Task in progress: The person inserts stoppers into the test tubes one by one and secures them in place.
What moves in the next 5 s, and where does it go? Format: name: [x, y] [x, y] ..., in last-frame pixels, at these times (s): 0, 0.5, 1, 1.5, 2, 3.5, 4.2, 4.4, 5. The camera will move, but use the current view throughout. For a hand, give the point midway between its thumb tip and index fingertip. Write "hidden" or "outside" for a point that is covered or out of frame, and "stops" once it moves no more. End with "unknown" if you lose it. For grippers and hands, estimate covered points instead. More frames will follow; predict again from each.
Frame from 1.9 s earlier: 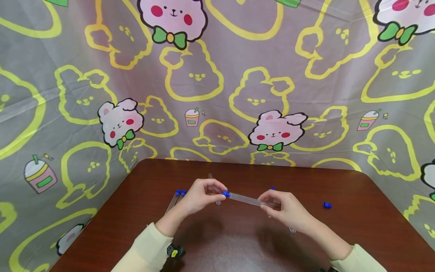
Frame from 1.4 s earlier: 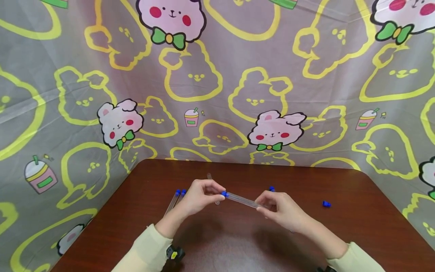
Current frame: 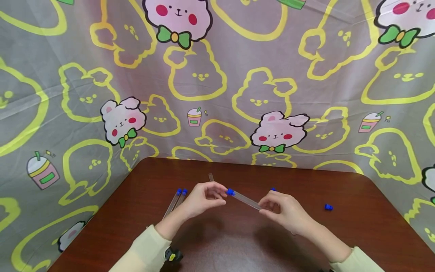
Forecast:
clear test tube: [253, 204] [262, 204] [272, 200] [286, 199] [298, 206] [302, 211] stops
blue stopper: [230, 192] [240, 192] [251, 186] [267, 180] [278, 183] [288, 190] stops
left hand: [226, 198] [218, 203] [211, 205] [208, 203] [204, 205] [197, 207] [206, 202] [208, 200] [210, 198]
right hand: [260, 211] [268, 211] [279, 208] [290, 206] [299, 210] [302, 215] [309, 209] [312, 208] [320, 208]

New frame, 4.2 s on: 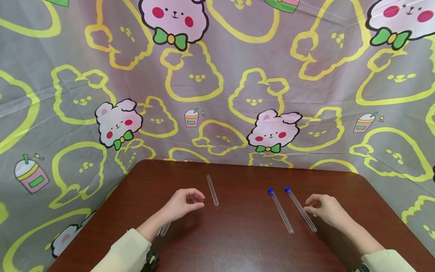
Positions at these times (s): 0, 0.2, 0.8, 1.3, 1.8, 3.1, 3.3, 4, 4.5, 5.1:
blue stopper: [325, 207] [325, 207] [325, 207] [325, 207] [325, 207] [324, 207] [324, 206] [319, 201] [309, 201] [302, 203]
left hand: [203, 203] [206, 201] [208, 199] [212, 200] [216, 201] [215, 191] [215, 191] [211, 188] stops
right hand: [305, 209] [308, 208] [317, 207] [324, 207] [325, 209] [323, 209] [323, 207] [316, 201] [307, 202] [300, 205]

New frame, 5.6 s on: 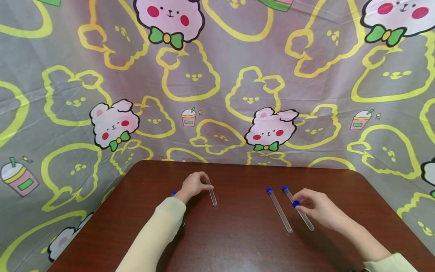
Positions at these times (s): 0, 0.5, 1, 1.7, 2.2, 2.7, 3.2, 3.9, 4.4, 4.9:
clear test tube: [211, 190] [204, 189] [205, 188] [208, 187] [213, 190] [216, 195] [220, 201] [222, 203] [226, 204] [229, 205]
blue stopper: [296, 203] [296, 204] [292, 206] [281, 201] [277, 198] [273, 193] [268, 188] [258, 189] [255, 193] [255, 193]
left hand: [210, 185] [209, 186] [210, 186] [215, 186] [219, 188] [224, 194] [228, 199] [230, 203] [234, 203] [236, 205]
right hand: [295, 206] [295, 207] [291, 207] [282, 204] [277, 201] [274, 195] [268, 191] [258, 191] [255, 194] [255, 195]

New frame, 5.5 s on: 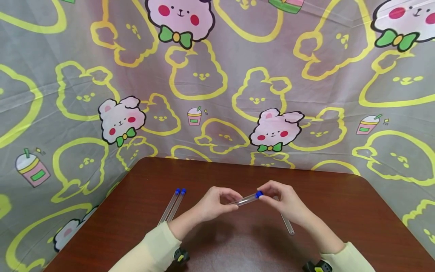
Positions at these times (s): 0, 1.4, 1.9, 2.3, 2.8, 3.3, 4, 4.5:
clear test tube: [234, 206] [237, 209] [234, 212] [232, 214] [226, 211] [219, 207] [217, 210] [215, 212]
blue stopper: [259, 194] [259, 192] [257, 194] [255, 198] [247, 190] [237, 186] [231, 189] [227, 191]
left hand: [240, 205] [245, 206] [243, 208] [239, 210] [234, 205] [226, 201] [222, 202] [221, 204]
right hand: [258, 196] [259, 194] [258, 195] [264, 197] [269, 198] [270, 202] [275, 208] [278, 208]

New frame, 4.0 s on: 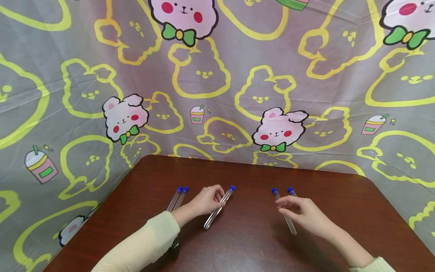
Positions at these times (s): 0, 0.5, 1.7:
blue stopper: [232, 188] [228, 191] [224, 189]
right hand: [277, 209] [280, 209] [288, 210]

